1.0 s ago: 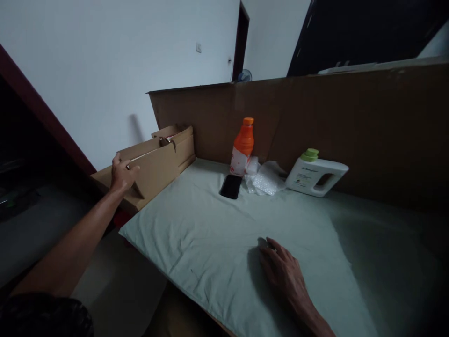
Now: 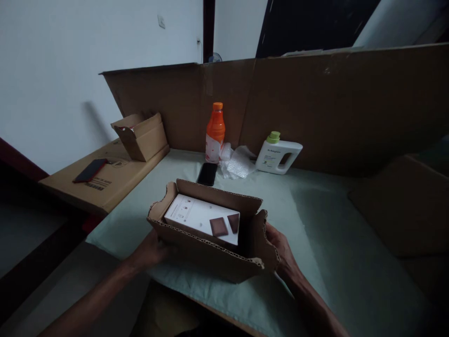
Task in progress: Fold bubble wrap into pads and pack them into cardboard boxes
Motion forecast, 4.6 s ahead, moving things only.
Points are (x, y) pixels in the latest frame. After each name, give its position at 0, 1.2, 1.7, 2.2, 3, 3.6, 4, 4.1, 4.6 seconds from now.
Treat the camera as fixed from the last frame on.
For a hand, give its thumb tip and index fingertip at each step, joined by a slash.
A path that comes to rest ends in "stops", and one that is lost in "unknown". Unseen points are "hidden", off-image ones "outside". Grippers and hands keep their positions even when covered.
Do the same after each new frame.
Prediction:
open cardboard box with white product package: (212, 234) hidden (247, 198) (245, 195) (236, 199) (245, 187) stops
bubble wrap sheet: hidden hidden hidden (228, 152) (313, 218) (294, 215) (313, 227) (317, 236) (275, 265)

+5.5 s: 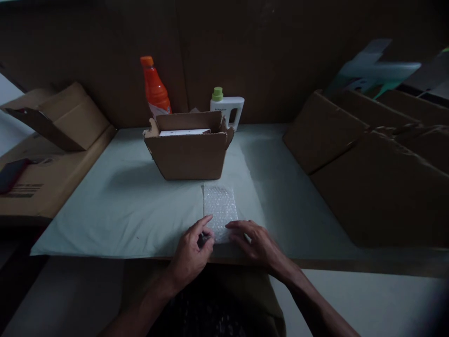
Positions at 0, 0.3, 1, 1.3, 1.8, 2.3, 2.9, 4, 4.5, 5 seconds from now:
open cardboard box with white product package: (189, 148) (189, 148) (189, 148) (189, 148) (189, 148) (189, 148) (189, 148) (186, 177) (177, 179) (178, 179)
bubble wrap sheet: (220, 212) (220, 212) (213, 219) (214, 216) (215, 221) (204, 225) (216, 238) (296, 188) (228, 163) (226, 167)
left hand: (211, 239)/(212, 216) (211, 231)/(213, 210) (206, 240)/(213, 232) (206, 237)/(208, 224) (201, 231)/(204, 218) (202, 237)/(204, 222) (211, 250)/(215, 243) (175, 186)/(187, 184) (173, 195)/(187, 185) (174, 196)/(186, 184)
right hand: (233, 234)/(225, 227) (238, 236)/(231, 227) (233, 239)/(226, 230) (230, 240)/(222, 234) (227, 238)/(221, 229) (215, 234)/(211, 228) (221, 235)/(220, 230) (307, 181)/(315, 168) (222, 154)/(222, 151) (216, 159)/(214, 157)

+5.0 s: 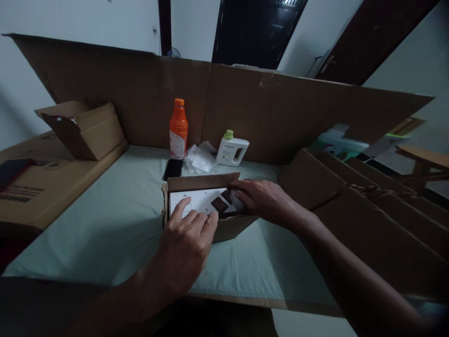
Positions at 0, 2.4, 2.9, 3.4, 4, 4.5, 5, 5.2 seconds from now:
open cardboard box with white product package: (210, 208) (211, 212) (215, 212) (191, 208) (145, 178) stops
bubble wrap sheet: (236, 198) hidden (297, 197) (259, 203) stops
bubble wrap sheet: hidden hidden hidden hidden (201, 161) (206, 164) (203, 211) (204, 210)
left hand: (207, 224)/(218, 214) (180, 233)/(186, 231) (180, 233)/(178, 220) (178, 234)/(169, 227) (140, 204)/(129, 202) (139, 206)/(128, 204) (165, 234)/(163, 220) (197, 241)/(204, 231)

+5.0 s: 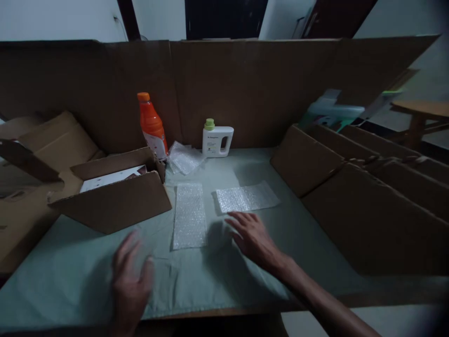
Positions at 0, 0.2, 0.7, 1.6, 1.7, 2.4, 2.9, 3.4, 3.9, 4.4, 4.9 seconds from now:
bubble wrap sheet: (246, 198) (247, 195) (230, 199) (208, 221) (206, 231) (206, 240) (207, 240) (211, 226) (205, 232) (206, 236) (208, 236)
bubble wrap sheet: (189, 215) (190, 215) (208, 242) (207, 262) (212, 268) (205, 261) (207, 256) (207, 251) (206, 244) (206, 241) (208, 240)
left hand: (147, 253)/(141, 238) (187, 250)/(193, 238) (199, 276)/(210, 277) (201, 286)/(212, 284) (201, 286)/(212, 285) (191, 288)/(199, 287) (191, 287)/(199, 288) (192, 287)/(199, 289) (191, 288)/(199, 288) (186, 291)/(198, 257) (176, 283)/(196, 261)
right hand: (230, 232)/(220, 224) (232, 209)/(226, 208) (232, 201)/(223, 201) (222, 236)/(210, 241) (220, 244)/(209, 251) (221, 259)/(210, 260) (228, 251)/(212, 245) (216, 193)/(216, 194) (219, 290)/(210, 264) (216, 282)/(209, 284) (221, 286)/(212, 285)

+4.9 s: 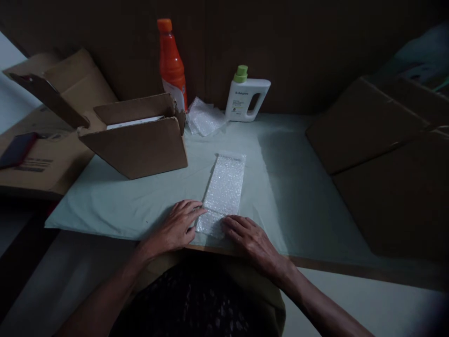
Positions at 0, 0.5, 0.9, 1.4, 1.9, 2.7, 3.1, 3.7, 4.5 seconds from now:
bubble wrap sheet: (223, 193) (224, 186) (225, 181) (226, 181) (227, 190) (225, 198) (226, 199) (228, 200) (215, 223)
bubble wrap sheet: (222, 197) (224, 188) (225, 184) (226, 183) (227, 192) (225, 200) (226, 201) (228, 200) (215, 223)
left hand: (189, 225)/(208, 212) (207, 204)/(214, 200) (209, 201)/(214, 191) (209, 209)/(218, 205) (213, 203)/(219, 197) (213, 218)/(220, 207) (215, 206)/(219, 198) (212, 214)/(208, 200) (220, 225)/(222, 214)
right hand: (230, 234)/(221, 233) (241, 214)/(238, 205) (232, 219)/(222, 211) (234, 212)/(222, 211) (237, 208)/(230, 201) (234, 219)/(226, 211) (236, 219)/(233, 210) (235, 209)/(231, 200) (228, 230)/(224, 209)

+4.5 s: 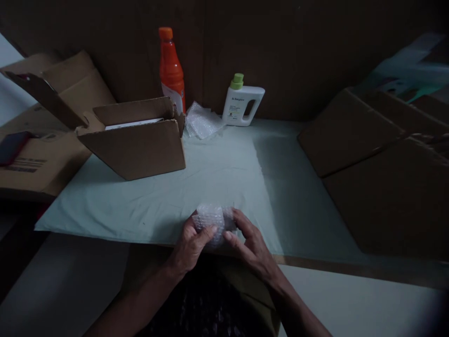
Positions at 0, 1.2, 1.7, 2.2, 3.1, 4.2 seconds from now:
open cardboard box with white product package: (135, 140) (135, 140) (135, 140) (135, 140) (187, 170) (179, 167)
bubble wrap sheet: (213, 224) (224, 225) (223, 231) (231, 225) (297, 140) (223, 149)
bubble wrap sheet: (213, 224) (224, 225) (223, 231) (231, 225) (297, 140) (223, 149)
left hand: (218, 225)/(220, 215) (221, 231)/(218, 213) (221, 240)/(222, 233) (162, 180)/(161, 161) (194, 198)/(195, 197) (180, 199)/(178, 216)
right hand: (226, 231)/(222, 209) (237, 232)/(229, 212) (226, 227)/(226, 215) (237, 217)/(236, 220) (319, 125)/(317, 128) (220, 145)/(220, 145)

